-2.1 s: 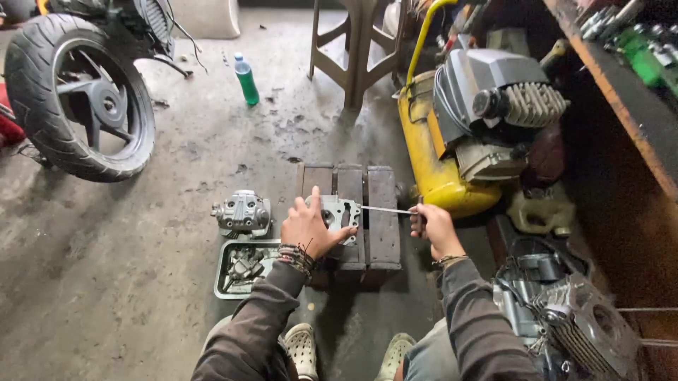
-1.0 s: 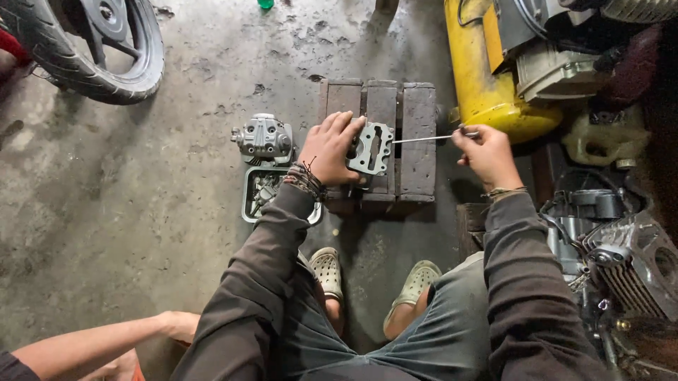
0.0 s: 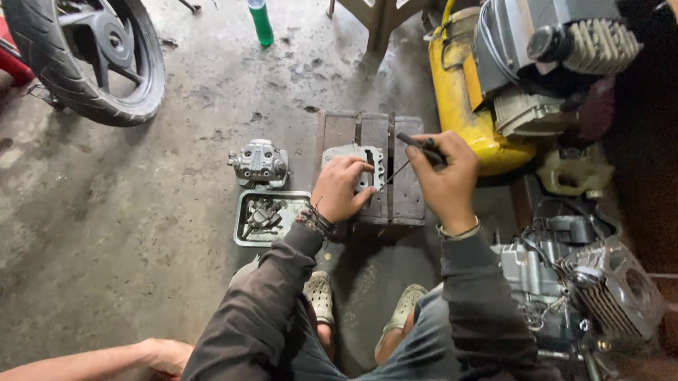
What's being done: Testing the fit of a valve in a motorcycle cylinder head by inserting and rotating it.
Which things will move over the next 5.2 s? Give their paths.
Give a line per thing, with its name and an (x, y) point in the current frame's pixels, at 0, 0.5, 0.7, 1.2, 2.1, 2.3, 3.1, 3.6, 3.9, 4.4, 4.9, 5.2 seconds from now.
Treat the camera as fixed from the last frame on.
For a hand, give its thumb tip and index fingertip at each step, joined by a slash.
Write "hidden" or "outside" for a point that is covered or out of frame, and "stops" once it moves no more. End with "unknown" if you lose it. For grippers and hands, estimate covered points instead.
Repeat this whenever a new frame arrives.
T-handle tool with long thin shaft: (415, 152) (418, 153) (417, 154) (391, 164) (390, 169) stops
right hand: (407, 145)/(412, 140) (408, 146)/(413, 140) (405, 148)/(410, 142) (389, 164)/(388, 157) (388, 179)/(386, 174) (384, 178)/(385, 177) (380, 181)/(379, 171) (382, 182)/(378, 172) (382, 178)/(381, 168) (379, 181)/(379, 174) (382, 176)/(382, 171) (383, 177)/(385, 173)

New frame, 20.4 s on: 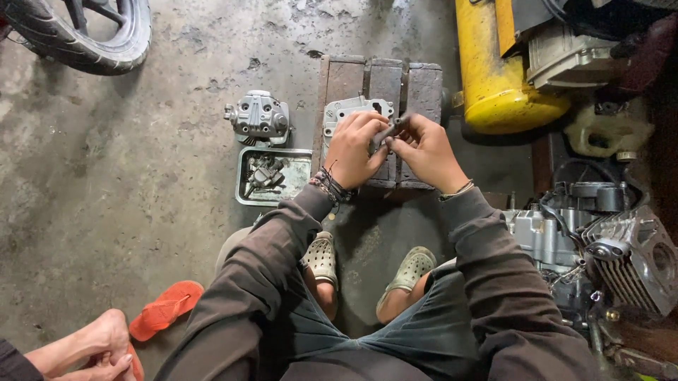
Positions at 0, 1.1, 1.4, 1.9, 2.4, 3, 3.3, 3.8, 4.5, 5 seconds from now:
left hand: (387, 145)/(387, 134) (388, 143)/(386, 138) (386, 145)/(386, 137) (385, 145)/(385, 139) (386, 144)/(384, 137) (386, 146)/(386, 137) (386, 146)/(385, 138) (387, 145)/(386, 138) (379, 159)/(377, 97) (372, 160)/(366, 89)

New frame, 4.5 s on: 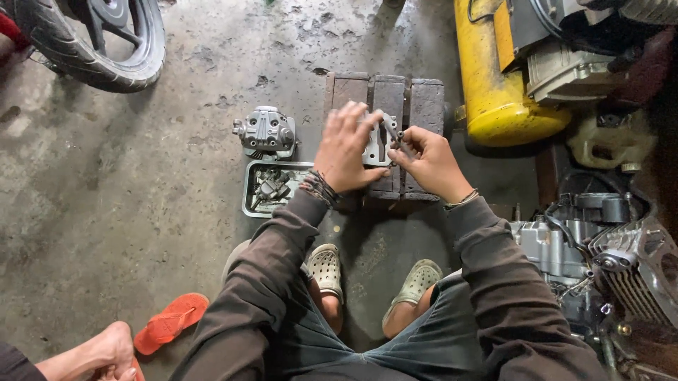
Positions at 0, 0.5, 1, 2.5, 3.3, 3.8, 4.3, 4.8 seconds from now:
left hand: (383, 169)/(381, 110) (377, 171)/(370, 102) (378, 173)/(376, 104) (396, 158)/(393, 151) stops

